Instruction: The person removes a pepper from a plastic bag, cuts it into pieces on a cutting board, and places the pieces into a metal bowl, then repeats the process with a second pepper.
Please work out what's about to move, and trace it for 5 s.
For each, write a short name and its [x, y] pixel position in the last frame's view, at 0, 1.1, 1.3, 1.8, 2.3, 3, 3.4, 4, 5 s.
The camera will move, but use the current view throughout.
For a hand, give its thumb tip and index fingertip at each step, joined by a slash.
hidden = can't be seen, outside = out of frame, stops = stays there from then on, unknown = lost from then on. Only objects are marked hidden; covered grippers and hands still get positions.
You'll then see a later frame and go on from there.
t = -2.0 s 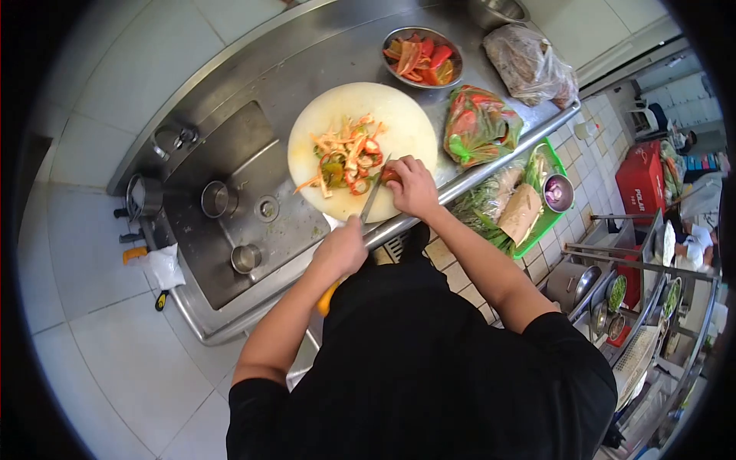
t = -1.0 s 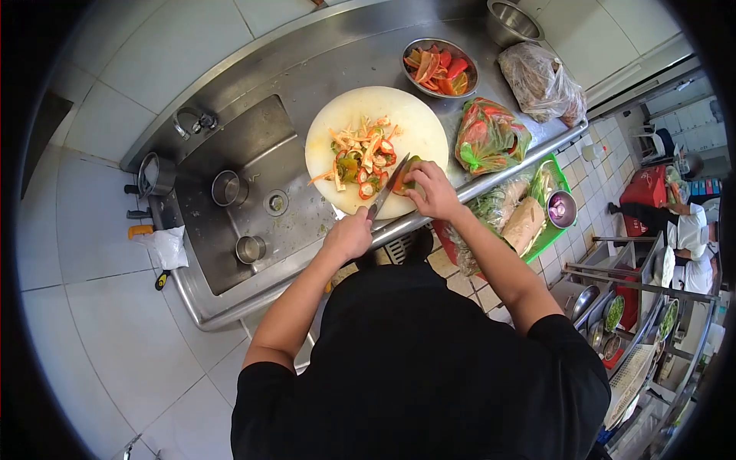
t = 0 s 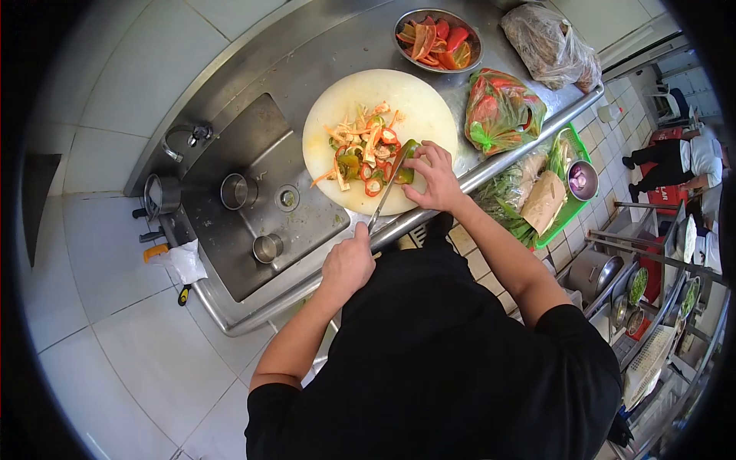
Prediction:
kitchen knife with orange handle: [375, 219] [373, 215] [376, 205] [380, 192] [387, 176] [380, 202] [379, 210] [384, 201] [358, 228]
green and red pepper: [406, 162] [404, 162] [404, 162] [403, 161] [402, 161] [403, 161] [401, 167] [403, 172] [427, 165]
left hand: [369, 242]/[360, 237] [362, 246]/[359, 236] [368, 234]/[365, 224] [371, 217]/[367, 206] [382, 201]/[378, 187] [371, 228]/[368, 215] [376, 234]/[369, 225] [384, 216]/[374, 205] [352, 250]/[347, 246]
right hand: [409, 186]/[409, 164] [408, 185]/[410, 163] [409, 185]/[410, 163] [410, 182]/[411, 163] [409, 182]/[409, 164] [410, 184]/[410, 165] [409, 188]/[412, 170] [410, 191]/[414, 170] [441, 160]/[439, 148]

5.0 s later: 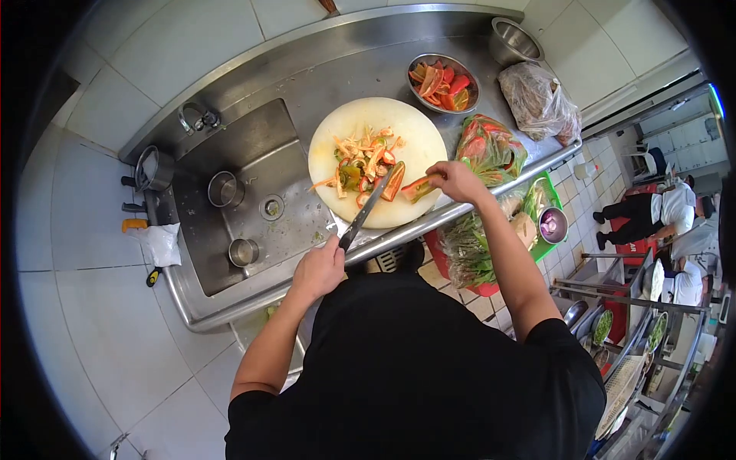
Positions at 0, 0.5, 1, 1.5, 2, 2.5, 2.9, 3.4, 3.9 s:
kitchen knife with orange handle: [351, 232] [369, 237] [368, 247] [371, 248] [359, 253] [346, 231] [365, 234] [361, 229] [358, 233]
left hand: [342, 251]/[337, 248] [356, 257]/[352, 253] [355, 269]/[354, 260] [362, 263]/[358, 259] [354, 265]/[352, 269] [340, 244]/[335, 243] [354, 252]/[350, 248] [348, 249]/[348, 243] [346, 251]/[344, 245]
right hand: [433, 183]/[432, 174] [407, 186]/[415, 173] [400, 190]/[421, 184] [402, 186]/[420, 184] [436, 176]/[441, 177] [409, 181]/[410, 172] [422, 178]/[419, 172] stops

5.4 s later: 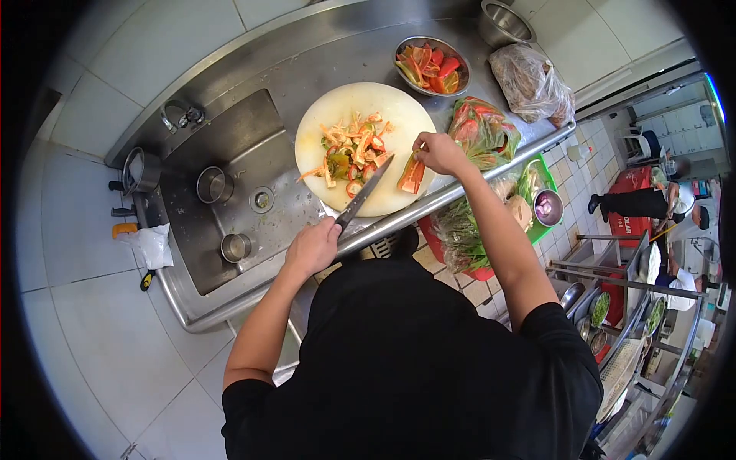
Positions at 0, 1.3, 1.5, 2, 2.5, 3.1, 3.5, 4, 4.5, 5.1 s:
kitchen knife with orange handle: [346, 216] [361, 232] [364, 231] [369, 229] [368, 221] [357, 217] [329, 221] [377, 218] [383, 218] [369, 211]
orange-red pepper half: [412, 174] [407, 179] [408, 178] [407, 178] [410, 179] [405, 176] [426, 155] [428, 75] stops
left hand: [339, 228]/[333, 232] [357, 234]/[359, 244] [361, 233]/[364, 243] [369, 227]/[371, 237] [365, 221]/[362, 233] [350, 223]/[342, 227] [321, 236]/[318, 249] [371, 230]/[362, 230] [377, 231]/[366, 229] [365, 222]/[355, 221]
right hand: [418, 156]/[419, 149] [416, 183]/[416, 154] [415, 183]/[417, 154] [414, 182]/[416, 153] [414, 190]/[413, 180] [414, 155]/[412, 134] [446, 147]/[448, 145] [494, 150]/[498, 154] [454, 123]/[461, 126] [448, 113]/[451, 108]

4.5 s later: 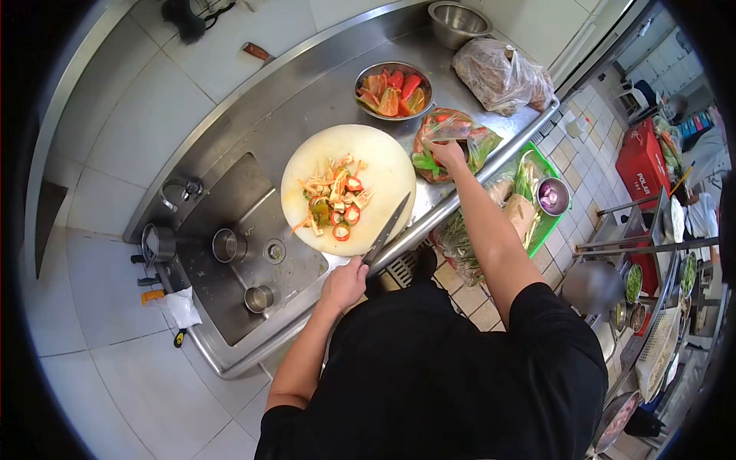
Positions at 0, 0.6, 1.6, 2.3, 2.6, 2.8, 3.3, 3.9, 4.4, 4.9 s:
kitchen knife with orange handle: [371, 254] [359, 249] [352, 243] [358, 235] [348, 258] [350, 254] [359, 253] [364, 244] [357, 254] [361, 241]
red pepper: hidden [435, 134] [379, 215] [377, 217] [380, 208] stops
left hand: [367, 267]/[359, 267] [357, 260]/[349, 261] [350, 261]/[346, 256] [355, 256]/[352, 251] [343, 275]/[338, 272] [347, 267]/[341, 266] [356, 271]/[348, 270] [363, 258]/[355, 259] [355, 270]/[346, 271] [358, 255]/[348, 256]
right hand: [425, 142]/[436, 142] [418, 135]/[421, 128] [379, 222]/[378, 207] [379, 221]/[372, 209] [388, 215]/[376, 206] [391, 218]/[381, 206] [389, 228]/[386, 214] [386, 227]/[384, 211] stops

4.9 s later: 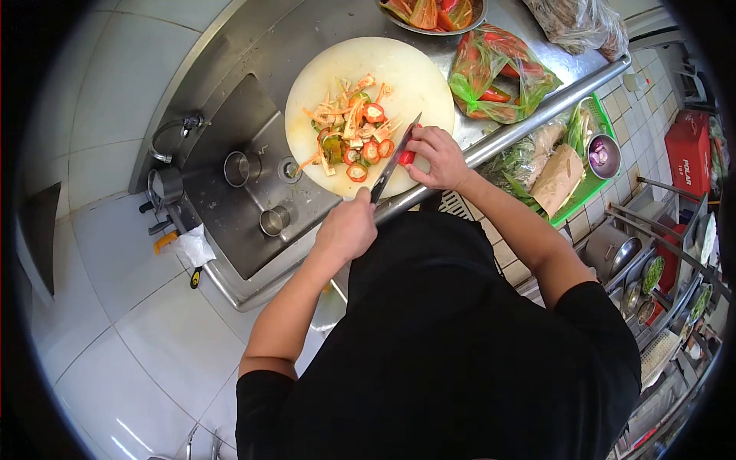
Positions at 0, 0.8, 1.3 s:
kitchen knife with orange handle: [378, 190] [366, 180] [367, 180]
red pepper: [409, 147] [398, 135] [397, 134]
left hand: [374, 209]/[363, 207] [368, 202]/[363, 200] [365, 195]/[357, 194]
right hand: [412, 165]/[412, 148] [403, 157]/[404, 134] [400, 156]/[401, 129]

